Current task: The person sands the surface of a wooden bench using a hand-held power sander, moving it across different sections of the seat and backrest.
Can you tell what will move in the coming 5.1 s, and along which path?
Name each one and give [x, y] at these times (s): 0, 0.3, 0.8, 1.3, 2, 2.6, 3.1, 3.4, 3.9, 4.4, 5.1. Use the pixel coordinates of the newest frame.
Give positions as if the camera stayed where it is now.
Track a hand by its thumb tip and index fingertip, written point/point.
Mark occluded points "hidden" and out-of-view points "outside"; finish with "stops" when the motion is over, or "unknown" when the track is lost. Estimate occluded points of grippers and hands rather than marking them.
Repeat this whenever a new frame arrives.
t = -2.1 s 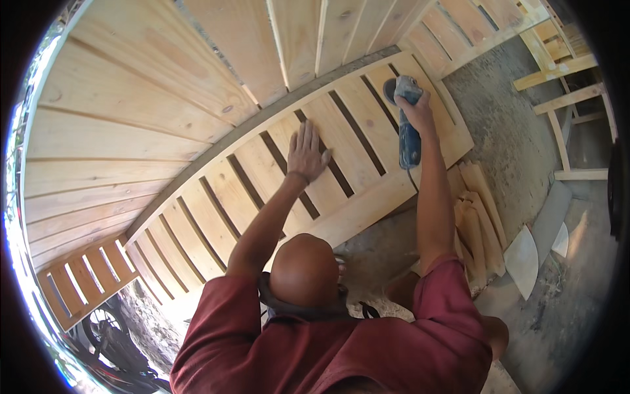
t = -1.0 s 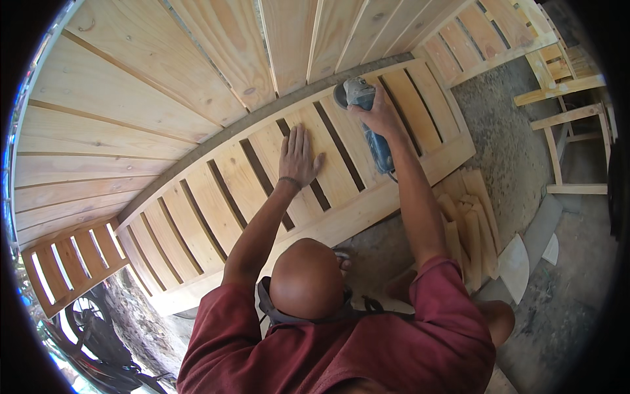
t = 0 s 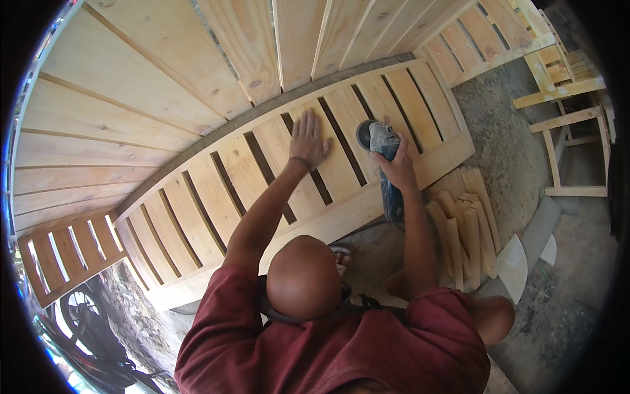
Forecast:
blue hand-held power sander: [387, 164] [372, 131] [334, 131] [321, 185] [257, 219] [248, 222] [240, 154] [292, 167] [376, 186] [429, 205] [453, 241]
left hand: [328, 139]/[314, 114] [340, 208]/[332, 183] [297, 246]/[287, 225] [250, 261]/[225, 249] [221, 254]/[197, 249] [221, 252]/[199, 246] [247, 222]/[222, 210] [231, 190]/[207, 178] [222, 152]/[197, 146] [281, 127]/[266, 108] [360, 90]/[349, 69]
right hand: [375, 154]/[399, 133] [356, 116]/[382, 96] [312, 121]/[334, 87] [310, 191]/[317, 151] [257, 231]/[239, 194] [251, 234]/[228, 201] [221, 164]/[218, 122] [271, 164]/[276, 128] [390, 165]/[366, 164] [456, 195]/[430, 182] [475, 246]/[460, 224]

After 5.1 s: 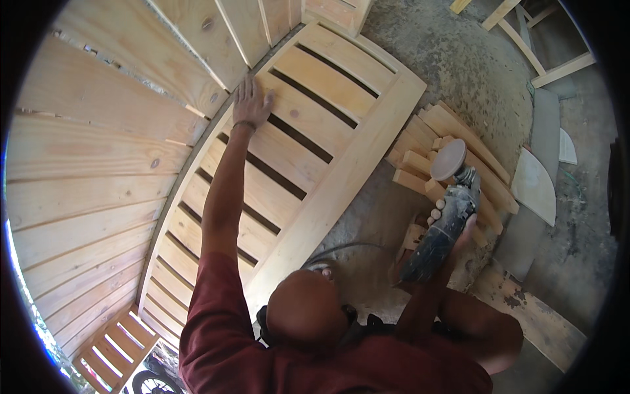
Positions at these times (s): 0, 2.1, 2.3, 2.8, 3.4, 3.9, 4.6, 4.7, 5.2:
blue hand-held power sander: [447, 219] [433, 213] [428, 221] [450, 239] [415, 229] [395, 238] [350, 260] [365, 245] [357, 239]
left hand: [271, 92]/[251, 77] [307, 268]/[307, 246] [326, 260]/[329, 237] [365, 279]/[372, 241] [418, 293]/[408, 257] [357, 291]/[364, 268] [294, 279]/[278, 259] [303, 275]/[289, 252] [298, 267]/[283, 247]
right hand: [477, 216]/[450, 193] [471, 197]/[442, 173] [470, 199]/[443, 178] [461, 222]/[460, 192] [420, 211]/[409, 207] [390, 245]/[399, 207] [348, 276]/[350, 236] [362, 257]/[370, 217] [352, 254]/[362, 209]

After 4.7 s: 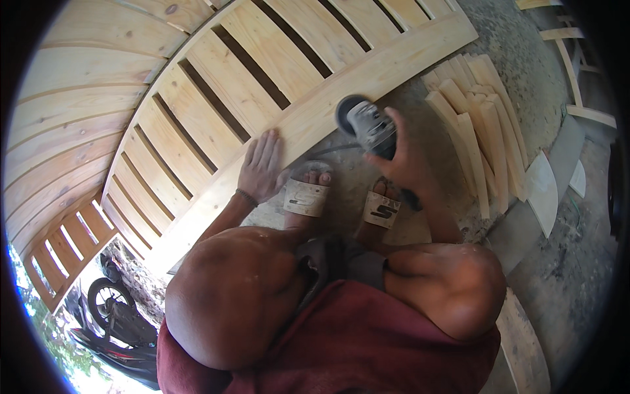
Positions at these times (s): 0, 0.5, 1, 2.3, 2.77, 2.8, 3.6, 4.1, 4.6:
blue hand-held power sander: [378, 140] [370, 130] [407, 108] [514, 216] [506, 206] [505, 205] [536, 122] [571, 124] [596, 128]
left hand: [291, 171]/[282, 138] [288, 160]/[277, 129] [299, 163]/[292, 126] [456, 47]/[463, 34] [427, 77]/[433, 61] [417, 85]/[426, 66] [169, 252]/[163, 262] [165, 267]/[169, 274] [195, 231]/[190, 240]
right hand: [371, 155]/[391, 108] [360, 146]/[382, 99] [397, 120]/[421, 80] [533, 227]/[517, 201] [525, 216]/[512, 192] [525, 213]/[512, 189] [411, 62]/[393, 61] [408, 76]/[401, 74] [454, 67]/[442, 61]

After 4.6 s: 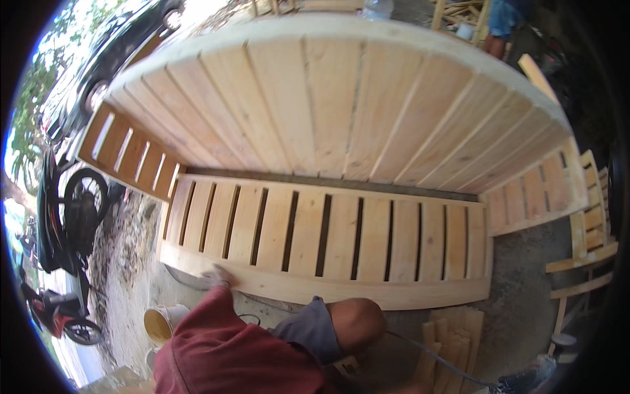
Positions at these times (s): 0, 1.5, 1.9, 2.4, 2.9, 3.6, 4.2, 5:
blue hand-held power sander: [527, 377] hidden hidden [53, 62] [72, 59] hidden hidden [93, 5]
black power cord: [423, 350] [201, 353] [76, 276] [82, 288] [51, 204] [139, 141] [166, 125] [193, 99]
left hand: [228, 273]/[217, 271] [50, 282]/[55, 282] unknown

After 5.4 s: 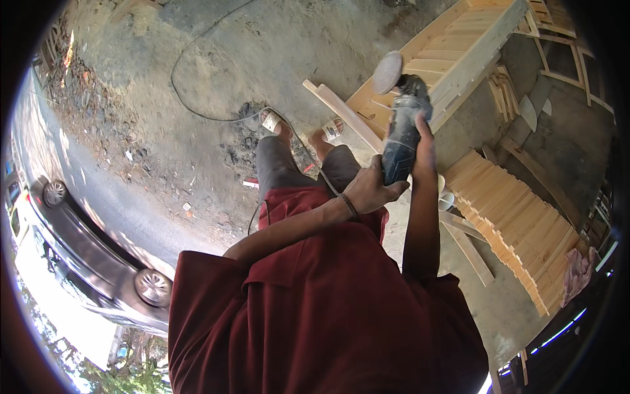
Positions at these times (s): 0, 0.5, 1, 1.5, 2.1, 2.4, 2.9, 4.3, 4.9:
blue hand-held power sander: [405, 128] [402, 121] [385, 105] [381, 105] [395, 122] [378, 105] [393, 123] [406, 139] [414, 143]
left hand: [404, 187]/[384, 168] [390, 158]/[387, 157] [302, 95]/[324, 98] [302, 93]/[327, 93] [304, 92]/[327, 91] [304, 92]/[328, 92] [316, 94]/[330, 94] stops
right hand: [420, 114]/[400, 111] [406, 93]/[389, 102] [371, 79]/[368, 96] [362, 80]/[361, 95] [376, 99]/[374, 110] [358, 79]/[359, 93] [374, 97]/[373, 111] [390, 114]/[390, 128] [395, 115]/[393, 127]

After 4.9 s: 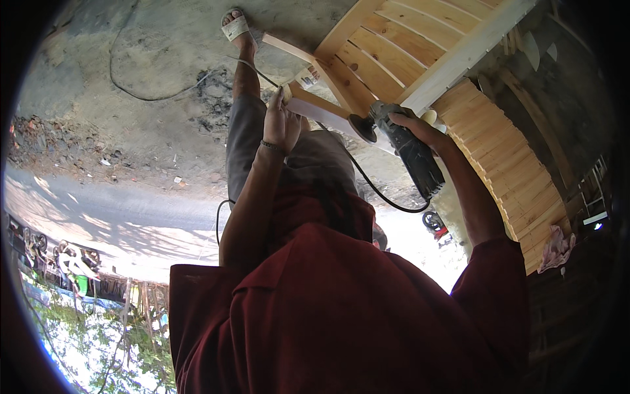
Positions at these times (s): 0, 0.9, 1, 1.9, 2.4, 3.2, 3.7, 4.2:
blue hand-held power sander: [408, 146] [378, 112] [385, 117] [355, 99] [373, 136] [337, 159] [356, 174] [350, 233]
left hand: [278, 89]/[295, 81] [265, 89]/[296, 83] [266, 90]/[296, 83] [222, 84]/[241, 81] [268, 78]/[276, 74] [266, 95]/[269, 70] [271, 116]/[289, 88] [305, 113]/[329, 93]
right hand: [388, 112]/[384, 116] [350, 80]/[353, 89] [361, 86]/[364, 99] [326, 69]/[333, 83] [351, 105]/[361, 92] [324, 151]/[366, 133] [355, 168]/[383, 156] [359, 238]/[359, 219]

